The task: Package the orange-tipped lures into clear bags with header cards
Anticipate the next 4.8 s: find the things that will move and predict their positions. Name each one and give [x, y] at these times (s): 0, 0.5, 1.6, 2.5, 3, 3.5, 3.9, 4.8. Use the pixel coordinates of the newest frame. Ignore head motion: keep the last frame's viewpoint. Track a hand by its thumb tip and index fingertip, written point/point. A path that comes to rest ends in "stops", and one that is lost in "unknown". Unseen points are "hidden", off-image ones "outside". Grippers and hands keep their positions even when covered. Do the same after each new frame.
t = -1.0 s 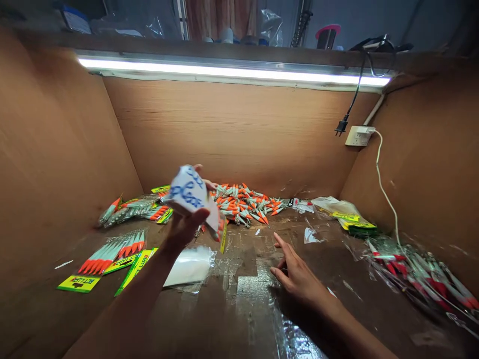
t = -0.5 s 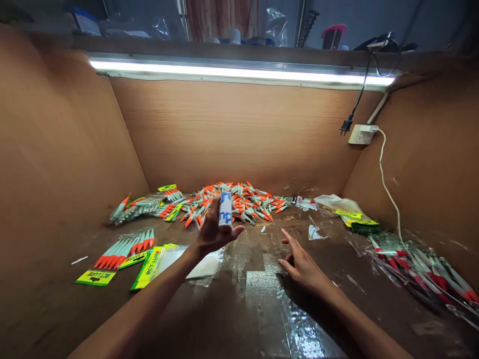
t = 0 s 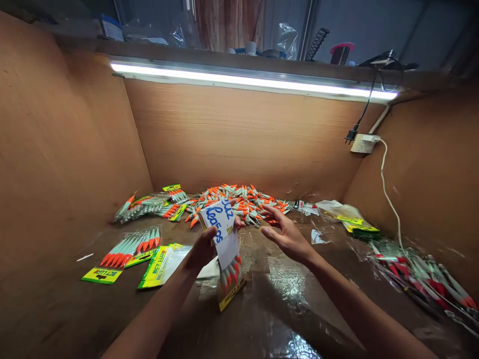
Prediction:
white card with blue handwriting: [222, 229] [233, 235] [292, 226] stops
clear bag of orange-tipped lures with yellow header: [231, 274] [234, 298] [243, 265] [258, 251] [255, 254] [255, 256] [258, 258] [258, 259]
left hand: [216, 228]/[233, 208] [207, 223]/[240, 222] [227, 222]/[232, 220] [262, 256]/[261, 254] [264, 263]/[261, 259] [266, 266]/[260, 266] [267, 268]/[260, 268] [260, 253]/[259, 254]
right hand: [263, 229]/[262, 207] [235, 218]/[230, 205] [255, 231]/[253, 236] [261, 253]/[262, 253] [262, 254]/[259, 255] [280, 243]/[271, 233] [277, 246]/[270, 240] [276, 241]/[271, 239]

